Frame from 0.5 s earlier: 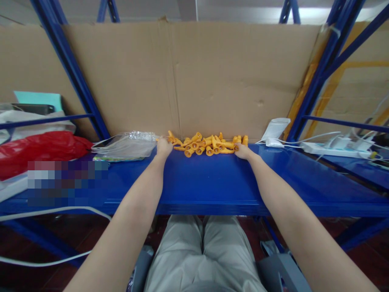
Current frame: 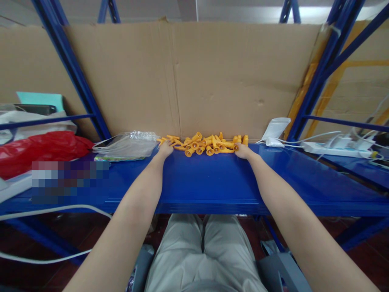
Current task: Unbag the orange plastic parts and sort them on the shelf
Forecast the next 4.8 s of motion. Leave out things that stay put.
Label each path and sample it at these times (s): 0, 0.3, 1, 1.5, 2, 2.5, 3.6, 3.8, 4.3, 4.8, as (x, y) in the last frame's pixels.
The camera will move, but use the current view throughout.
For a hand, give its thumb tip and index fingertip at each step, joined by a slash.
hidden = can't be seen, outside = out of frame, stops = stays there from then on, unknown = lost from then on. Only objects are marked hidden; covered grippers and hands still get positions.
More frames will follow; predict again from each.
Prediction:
orange T-handle corkscrew: hidden hidden hidden hidden (219, 135) (210, 140) (205, 134) stops
left hand: (170, 148)/(176, 142) (170, 152)/(176, 144) (170, 148)/(173, 147) (170, 149)/(174, 147) (188, 134)/(190, 127) (202, 144)/(202, 138) (194, 137)/(193, 124) (194, 137)/(194, 125) (194, 137)/(193, 126) (194, 136)/(192, 122)
right hand: (235, 152)/(233, 143) (235, 151)/(232, 143) (235, 147)/(234, 144) (239, 143)/(236, 142) (228, 134)/(228, 133) (218, 138)/(217, 136) (211, 138)/(213, 133) (213, 140)/(213, 133) (212, 134)/(215, 135) (214, 133)/(214, 130)

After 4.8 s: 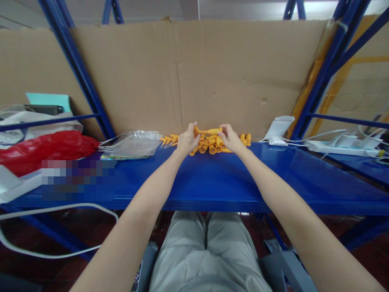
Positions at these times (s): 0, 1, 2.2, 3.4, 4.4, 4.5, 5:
orange T-handle corkscrew: (208, 131) (208, 136) (209, 137) (212, 141) (214, 140) (214, 140) (213, 144)
left hand: (198, 135)/(195, 121) (200, 138)/(201, 127) (200, 139)/(202, 128) (207, 147)/(208, 137) (210, 146)/(212, 133) (210, 146)/(211, 134) (208, 152)/(208, 142)
right hand: (217, 132)/(217, 128) (216, 139)/(213, 135) (214, 140)/(214, 139) (218, 149)/(218, 146) (222, 143)/(222, 143) (223, 143)/(222, 144) (219, 145)/(219, 147)

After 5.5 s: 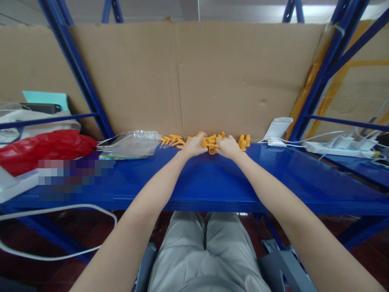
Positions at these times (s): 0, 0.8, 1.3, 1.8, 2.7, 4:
left hand: (206, 148)/(206, 138) (203, 146)/(200, 136) (198, 145)/(195, 137) (198, 147)/(196, 137) (199, 147)/(198, 137) (202, 145)/(206, 134)
right hand: (216, 146)/(217, 143) (217, 140)/(214, 140) (231, 137)/(232, 135) unknown

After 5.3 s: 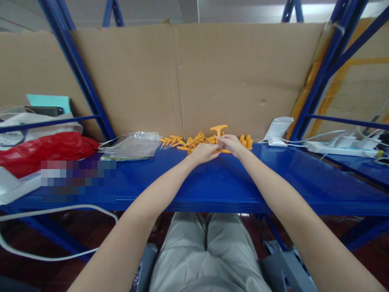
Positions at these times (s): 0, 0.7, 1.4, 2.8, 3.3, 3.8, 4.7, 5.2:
orange T-handle corkscrew: (219, 132) (216, 136) (211, 143) (176, 140) (176, 140) (178, 138) (182, 137) (182, 137)
left hand: (219, 152)/(220, 149) (219, 151)/(218, 153) (216, 146)/(213, 148) (178, 143)/(178, 145) (176, 144)/(178, 141) (179, 144)/(182, 142) (181, 146)/(182, 147) (185, 143)/(187, 143)
right hand: (212, 135)/(220, 141) (213, 142)/(213, 143) (227, 146)/(224, 145) (225, 156)/(222, 152) (225, 156)/(222, 152) (225, 155)/(222, 150) (228, 148)/(226, 146) (224, 150)/(223, 141)

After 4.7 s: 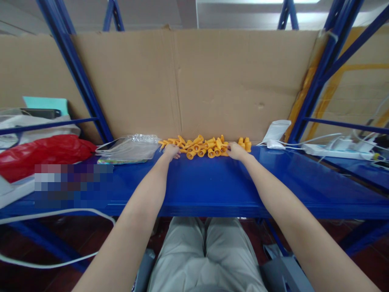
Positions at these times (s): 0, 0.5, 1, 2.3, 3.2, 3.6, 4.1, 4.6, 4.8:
orange T-handle corkscrew with sleeve: hidden hidden hidden hidden (208, 142) (208, 138) (206, 134) (208, 135) (208, 141)
left hand: (179, 148)/(181, 149) (184, 145)/(186, 145) (203, 150)/(208, 147) (209, 154)/(214, 151) (200, 146)/(200, 141) (197, 141)/(197, 135) (195, 137)/(192, 127) (197, 138)/(194, 125) (198, 145)/(195, 133)

